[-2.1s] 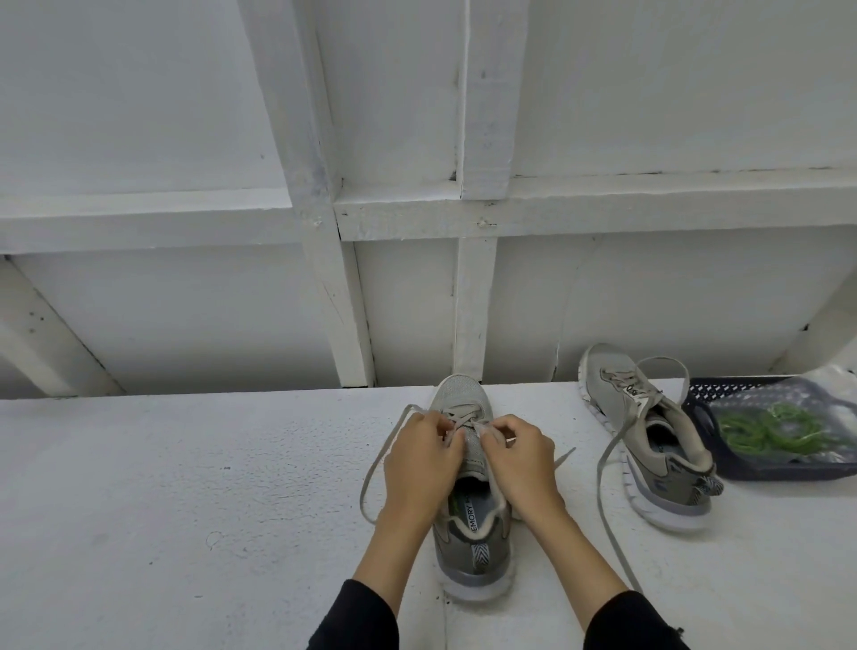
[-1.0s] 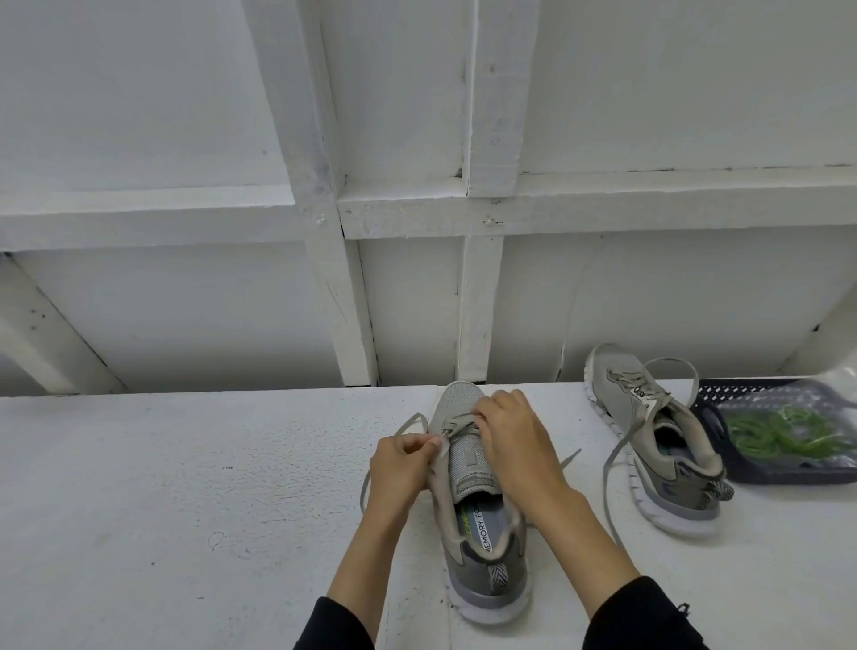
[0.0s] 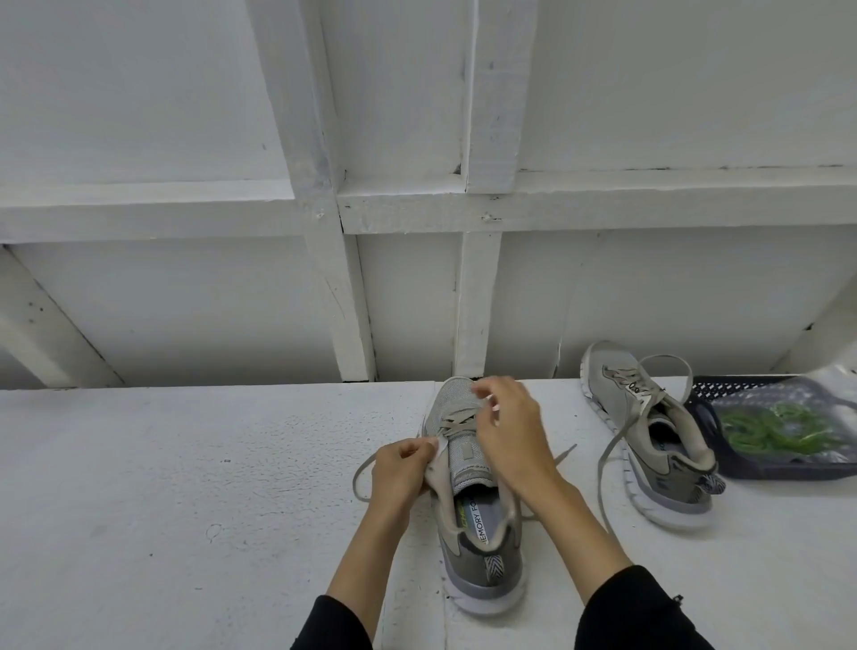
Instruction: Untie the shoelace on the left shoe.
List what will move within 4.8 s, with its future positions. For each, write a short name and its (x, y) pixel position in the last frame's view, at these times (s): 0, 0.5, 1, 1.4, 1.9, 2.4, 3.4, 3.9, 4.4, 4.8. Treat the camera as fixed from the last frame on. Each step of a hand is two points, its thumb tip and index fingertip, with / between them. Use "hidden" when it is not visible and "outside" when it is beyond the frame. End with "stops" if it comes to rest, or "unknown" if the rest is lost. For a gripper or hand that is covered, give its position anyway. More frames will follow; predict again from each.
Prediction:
gray shoelace: (459, 421) (453, 421) (451, 423) (471, 423) (467, 419) (517, 446) (455, 419) (463, 421) (473, 412) (476, 423)
left hand: (434, 440)/(441, 449) (443, 455)/(449, 440) (437, 448)/(423, 415) (447, 441)/(449, 434) (443, 437)/(447, 430) (464, 425)/(469, 411) (426, 408)/(438, 411) (425, 387)/(430, 401) (459, 379)/(463, 396) (474, 429)/(476, 438)
right hand: (488, 400)/(471, 384) (466, 411)/(458, 417) (457, 427)/(462, 427) (489, 387)/(485, 404) (482, 409)/(476, 421) (551, 432)/(551, 433) (511, 436)/(507, 452) (512, 439)/(521, 461) stops

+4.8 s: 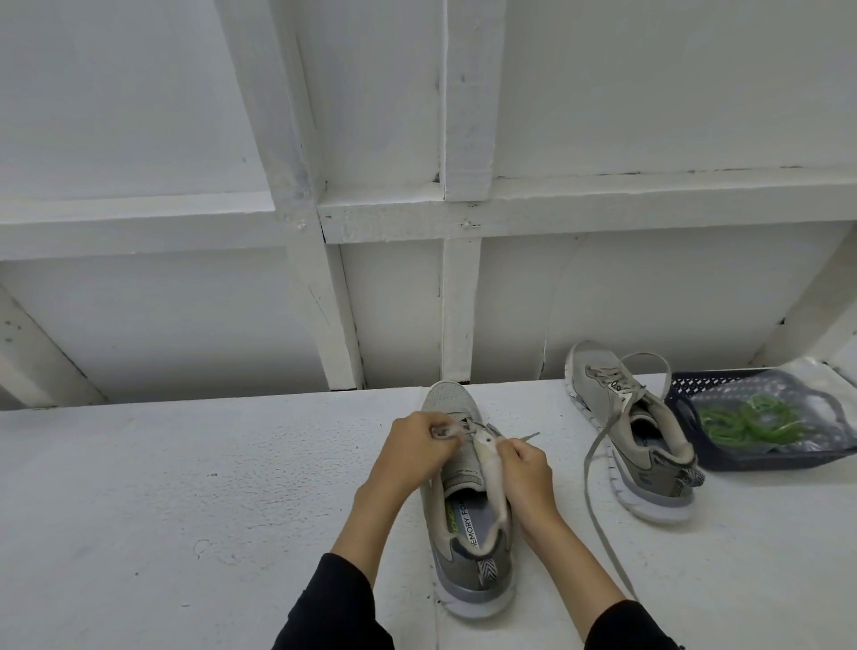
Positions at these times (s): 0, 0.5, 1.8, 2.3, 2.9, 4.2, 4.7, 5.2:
gray shoelace: (462, 426) (443, 425) (451, 426) (384, 441) (448, 422) (482, 428) (440, 423) (492, 440)
left hand: (460, 432)/(462, 441) (400, 382)/(408, 395) (415, 436)/(423, 442) (420, 444)/(433, 450) (420, 443)/(432, 426) (420, 443)/(431, 439) (426, 442)/(429, 453) (428, 438)/(427, 450)
right hand: (501, 443)/(504, 465) (500, 441)/(506, 463) (485, 419)/(490, 429) (453, 435)/(429, 421) (484, 412)/(475, 389) (493, 369)/(491, 382) (447, 407)/(448, 417) (511, 412)/(513, 429)

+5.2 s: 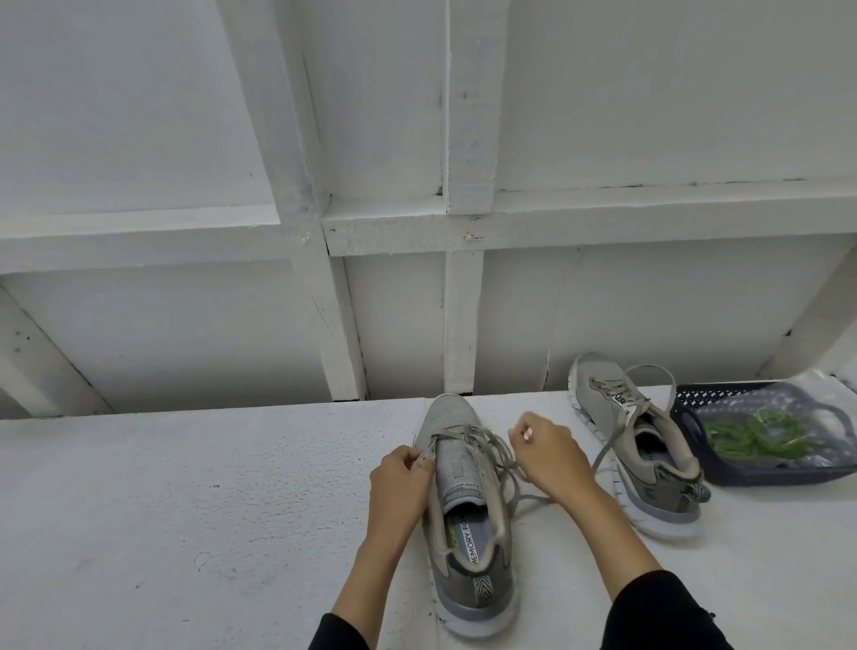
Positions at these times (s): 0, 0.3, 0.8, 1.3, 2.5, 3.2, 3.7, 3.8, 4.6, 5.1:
gray shoelace: (495, 453) (458, 433) (483, 436) (457, 432) (453, 435) (438, 434) (456, 435) (456, 434) (463, 432) (463, 437)
left hand: (430, 450)/(430, 462) (431, 415)/(436, 421) (467, 433)/(467, 428) (414, 404)/(412, 389) (431, 389)/(432, 396) (410, 399)/(412, 408) (450, 434)/(442, 438) (443, 432)/(442, 439) (448, 423)/(453, 423) (463, 439)/(466, 438)
right hand: (514, 424)/(516, 442) (464, 438)/(475, 436) (492, 450)/(478, 457) (493, 449)/(480, 445) (488, 439)/(478, 447) (487, 437)/(480, 449) (487, 437)/(480, 448) (487, 438)/(479, 447) (493, 437)/(481, 444) (472, 439)/(462, 434)

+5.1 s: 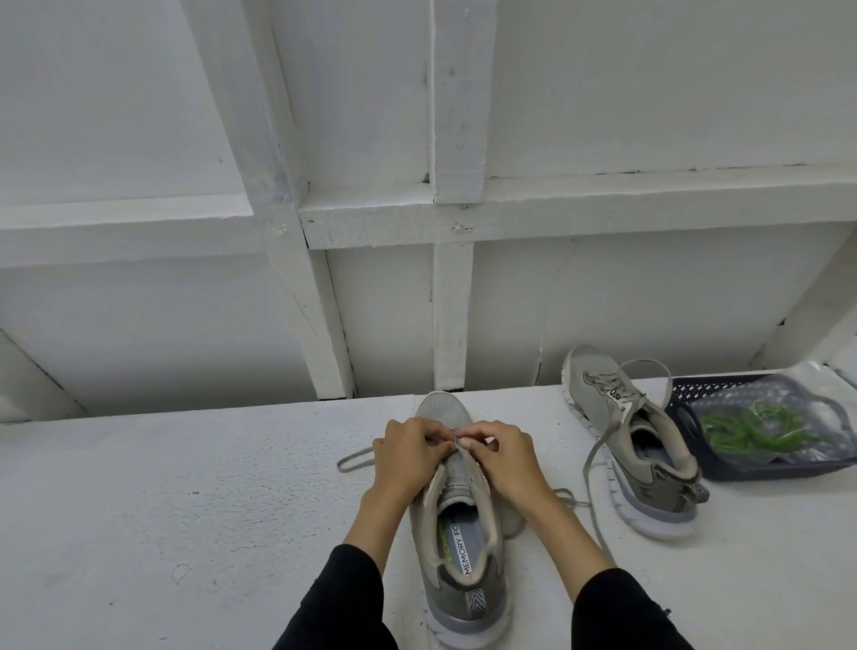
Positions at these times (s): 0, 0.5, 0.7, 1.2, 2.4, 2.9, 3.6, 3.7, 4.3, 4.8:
gray shoelace: (454, 437) (464, 437) (466, 437) (460, 435) (445, 434) (402, 436) (495, 427) (502, 421) (498, 419) (475, 434)
left hand: (453, 439)/(457, 438) (456, 442)/(457, 443) (455, 437)/(456, 439) (456, 437)/(458, 443) (420, 430)/(424, 418) (364, 425)/(376, 426) (414, 437)/(418, 446) (414, 438)/(418, 447) (414, 433)/(417, 443) (398, 431)/(408, 438)
right hand: (463, 440)/(453, 434) (475, 430)/(476, 428) (483, 425)/(476, 430) (468, 433)/(469, 434) (466, 449)/(466, 441) (477, 451)/(477, 453) (518, 422)/(509, 429) (535, 398)/(523, 403) (523, 395)/(519, 395) (471, 467)/(473, 448)

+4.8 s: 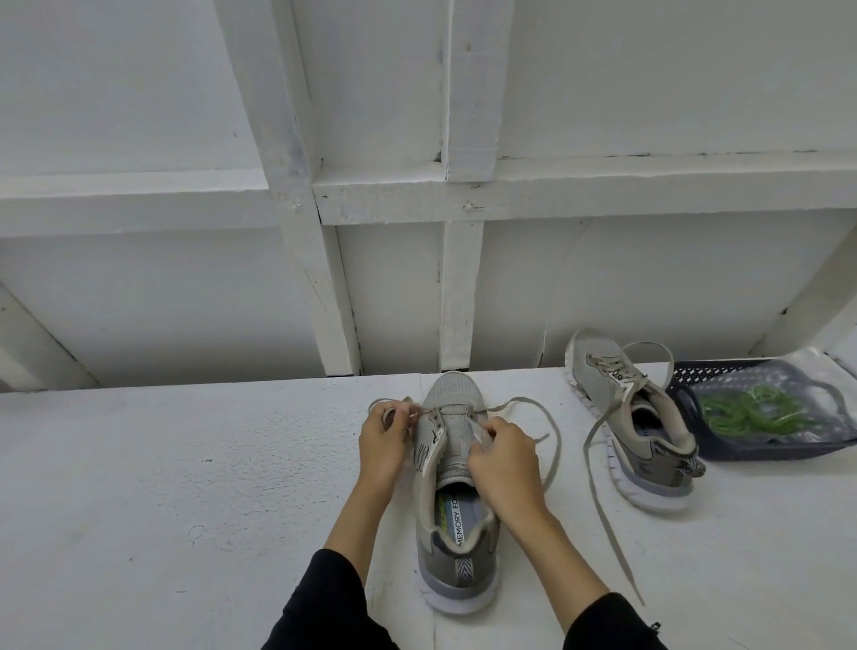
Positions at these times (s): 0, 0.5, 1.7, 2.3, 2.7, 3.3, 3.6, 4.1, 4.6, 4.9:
gray shoelace: (479, 410) (410, 418) (396, 429) (381, 435) (399, 422) (361, 419) (363, 418) (361, 420) (370, 423) (370, 431)
left hand: (405, 405)/(414, 412) (368, 405)/(372, 412) (371, 407)/(377, 411) (335, 390)/(339, 395) (396, 403)/(403, 417) (405, 416)/(405, 413) (390, 411)/(396, 420) (401, 424)/(400, 422) (410, 416)/(413, 417) (383, 420)/(386, 419)
right hand: (476, 440)/(478, 422) (491, 441)/(488, 433) (472, 390)/(475, 394) (463, 419)/(482, 398) (469, 422)/(478, 368) (457, 415)/(463, 399) (466, 419)/(457, 411) stops

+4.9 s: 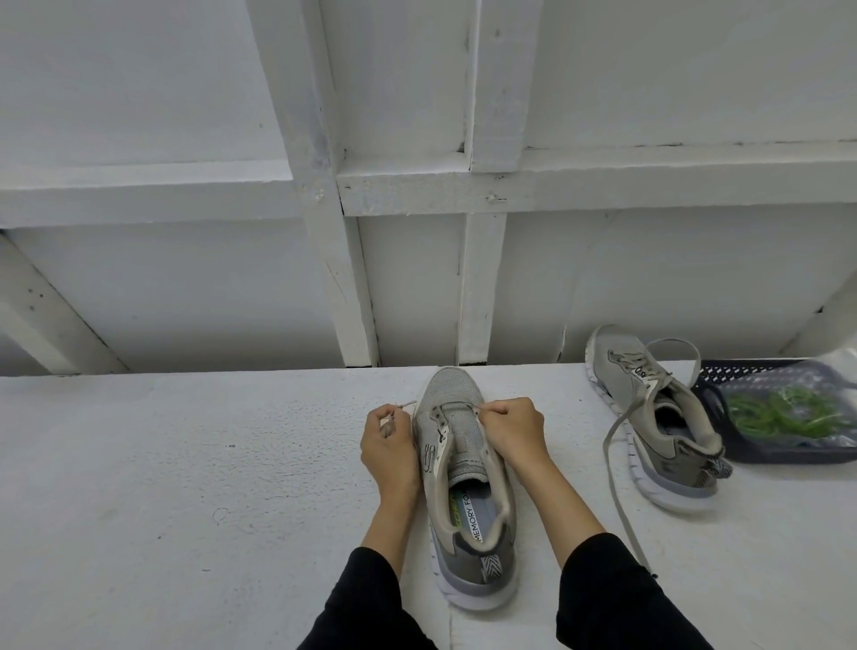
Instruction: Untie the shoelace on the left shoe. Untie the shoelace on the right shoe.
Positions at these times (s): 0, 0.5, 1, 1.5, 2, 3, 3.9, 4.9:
gray sneaker: (467, 488) (493, 467) stops
gray shoelace: (388, 422) (349, 415) (376, 435) (369, 434) (394, 409) (423, 391) (446, 411) (439, 333)
left hand: (401, 411)/(405, 410) (421, 398)/(423, 403) (326, 415)/(339, 412) (319, 424)/(331, 428) (342, 399)/(355, 404) (423, 331)/(418, 336) (409, 386)/(403, 352) (451, 290)/(476, 297)
right hand: (486, 409)/(478, 404) (528, 399)/(531, 409) (446, 392)/(431, 393) (422, 417)/(417, 418) (467, 326)/(464, 333) (469, 371)/(473, 335) (474, 342)/(477, 355) (426, 378)/(433, 314)

